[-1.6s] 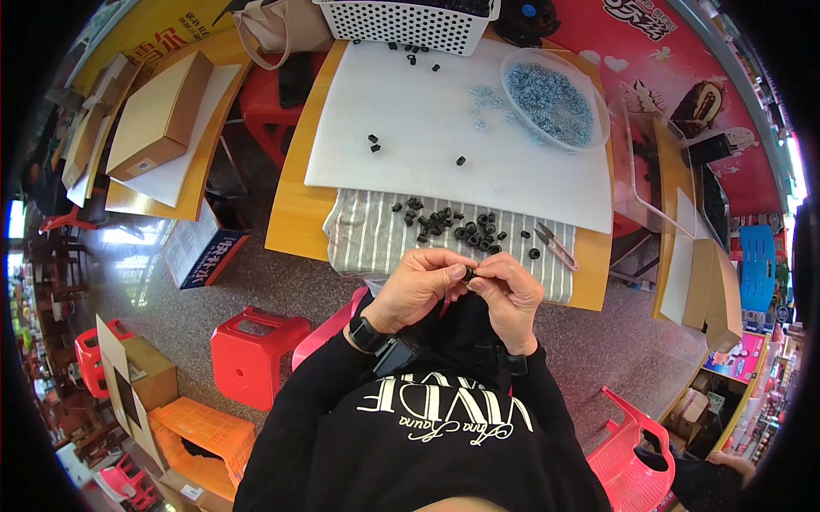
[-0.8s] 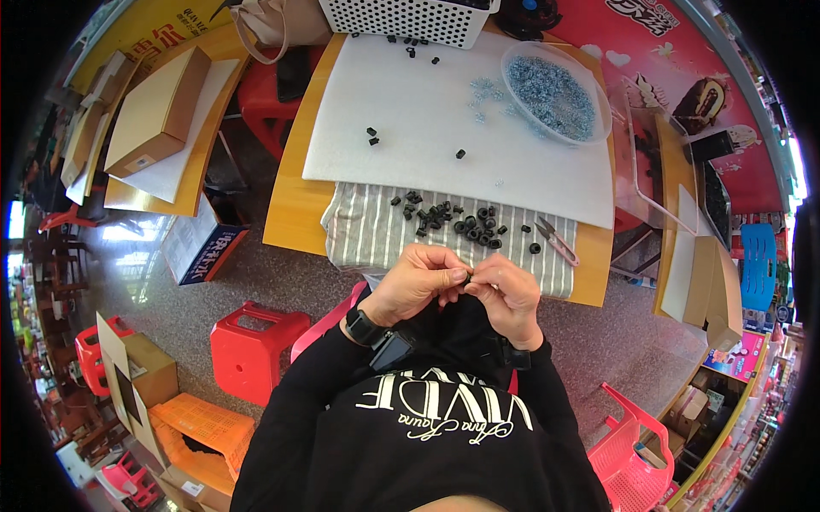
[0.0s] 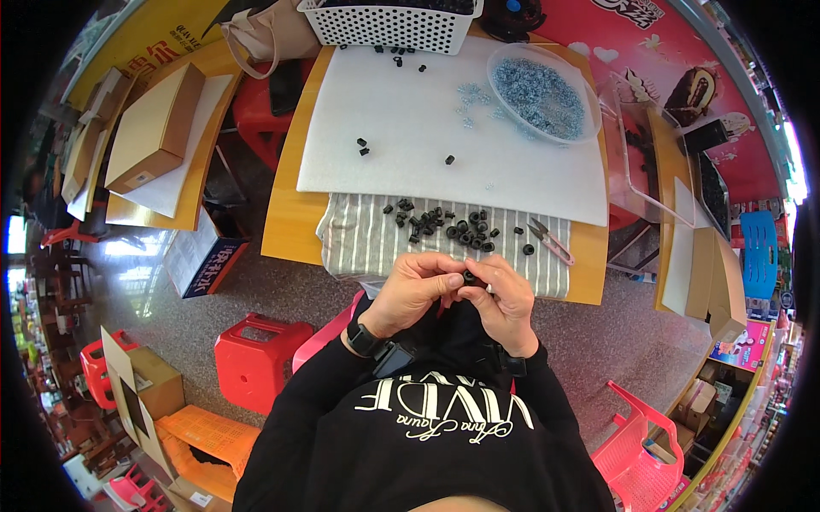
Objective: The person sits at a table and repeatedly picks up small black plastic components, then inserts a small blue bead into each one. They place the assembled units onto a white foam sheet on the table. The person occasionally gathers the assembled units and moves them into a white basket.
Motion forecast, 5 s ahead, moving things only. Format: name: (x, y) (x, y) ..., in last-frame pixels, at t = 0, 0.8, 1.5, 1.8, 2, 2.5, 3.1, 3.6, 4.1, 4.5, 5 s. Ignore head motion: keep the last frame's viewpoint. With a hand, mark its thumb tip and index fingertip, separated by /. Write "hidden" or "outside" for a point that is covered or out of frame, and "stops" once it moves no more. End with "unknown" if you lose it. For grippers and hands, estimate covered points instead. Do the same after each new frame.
left hand: (456, 279)/(464, 269) (460, 281)/(469, 271) (460, 272)/(468, 264) (460, 270)/(469, 259) (458, 270)/(469, 257) (460, 272)/(470, 266) (461, 270)/(471, 264) (458, 271)/(468, 259) (466, 297)/(477, 265) (465, 301)/(474, 273) (456, 277)/(467, 249)
right hand: (460, 291)/(468, 262) (462, 290)/(472, 264) (465, 285)/(470, 263) (470, 277)/(475, 271) (468, 276)/(473, 274) (470, 283)/(478, 282) (465, 281)/(475, 282) (469, 283)/(473, 263) (466, 288)/(477, 265) (466, 295)/(471, 274) (464, 290)/(471, 265)

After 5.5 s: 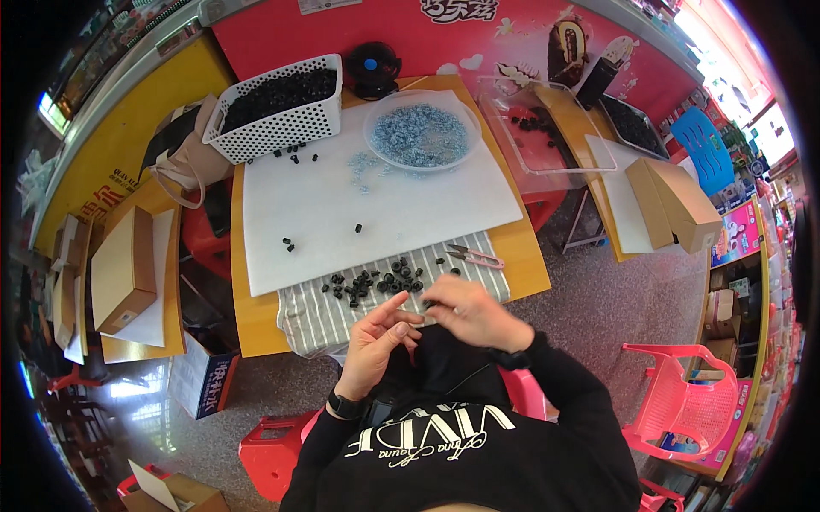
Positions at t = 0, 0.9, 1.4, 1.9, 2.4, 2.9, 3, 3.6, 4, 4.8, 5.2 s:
black plastic ring cap: (429, 305) (407, 289) hidden hidden hidden hidden hidden hidden hidden hidden hidden
small black plastic cylinder: (359, 228) (359, 228) (359, 228) (360, 227) (374, 243) (405, 307) stops
black plastic ring cap: hidden hidden hidden hidden hidden hidden hidden (360, 305) (365, 306) (370, 319) (374, 315)
left hand: (401, 324)/(406, 299) (360, 298)/(352, 284) (359, 293)/(358, 281) (332, 299)/(330, 292) (349, 305)/(344, 294) (385, 296)/(380, 279) (384, 298)/(379, 283) (360, 313)/(356, 296) (355, 310)/(361, 294) (361, 323)/(366, 310) (366, 321)/(369, 306)
right hand: (435, 308)/(431, 293) (416, 298)/(408, 281) (417, 294)/(409, 282) (375, 227)/(368, 222) (386, 244)/(385, 239) (413, 314)/(416, 309) (415, 313)/(418, 308) (403, 237)/(403, 230) (391, 270)/(389, 266) (420, 308)/(422, 301) (406, 311)/(406, 304)

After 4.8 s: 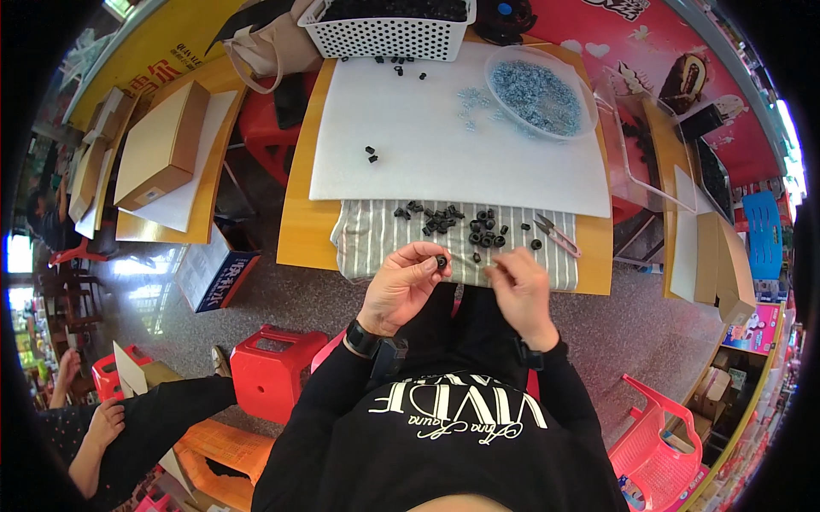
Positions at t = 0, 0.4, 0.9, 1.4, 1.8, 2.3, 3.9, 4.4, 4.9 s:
small black plastic cylinder: (475, 257) (475, 259) (464, 269) (465, 272) hidden hidden hidden hidden hidden
black plastic ring cap: (441, 261) (446, 258) (455, 265) (459, 271) (460, 273) (469, 276) hidden hidden (476, 239)
left hand: (430, 263)/(440, 250) (436, 261)/(444, 247) (445, 267)/(451, 251) (450, 274)/(454, 260) (449, 273)/(451, 264) (459, 276)/(460, 274) (482, 274)/(495, 245) (483, 275)/(493, 247) (471, 254)/(480, 230)
right hand: (490, 267)/(497, 260) (475, 265)/(479, 258) (463, 278)/(467, 268) (462, 280)/(470, 275) (458, 285)/(467, 277) (462, 290)/(456, 261) (487, 265)/(481, 254) (483, 271)/(479, 260) (485, 268)/(479, 244)

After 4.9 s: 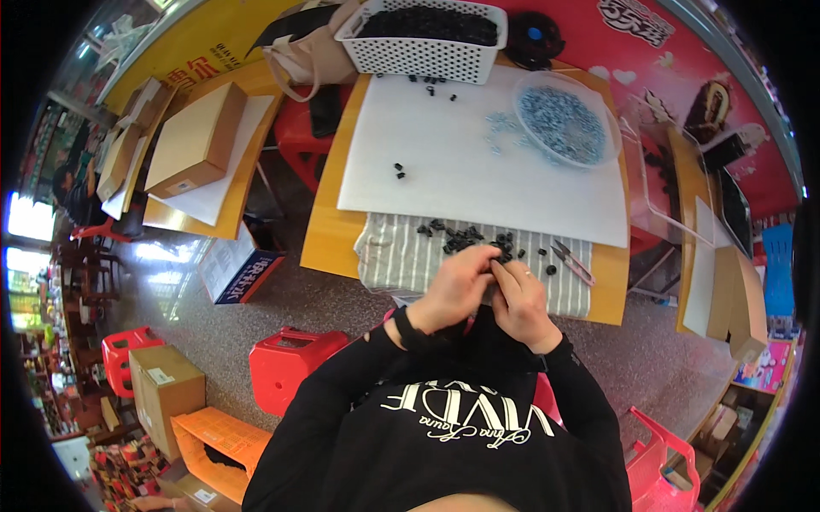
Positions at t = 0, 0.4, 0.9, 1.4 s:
black plastic ring cap: (493, 261) (491, 290) stops
left hand: (487, 275)/(498, 253) (488, 279)/(493, 269) (484, 279)/(494, 265) (482, 287)/(495, 277)
right hand: (500, 289)/(496, 265) (484, 300)/(491, 275) (491, 298)/(496, 273) (494, 294)/(503, 288)

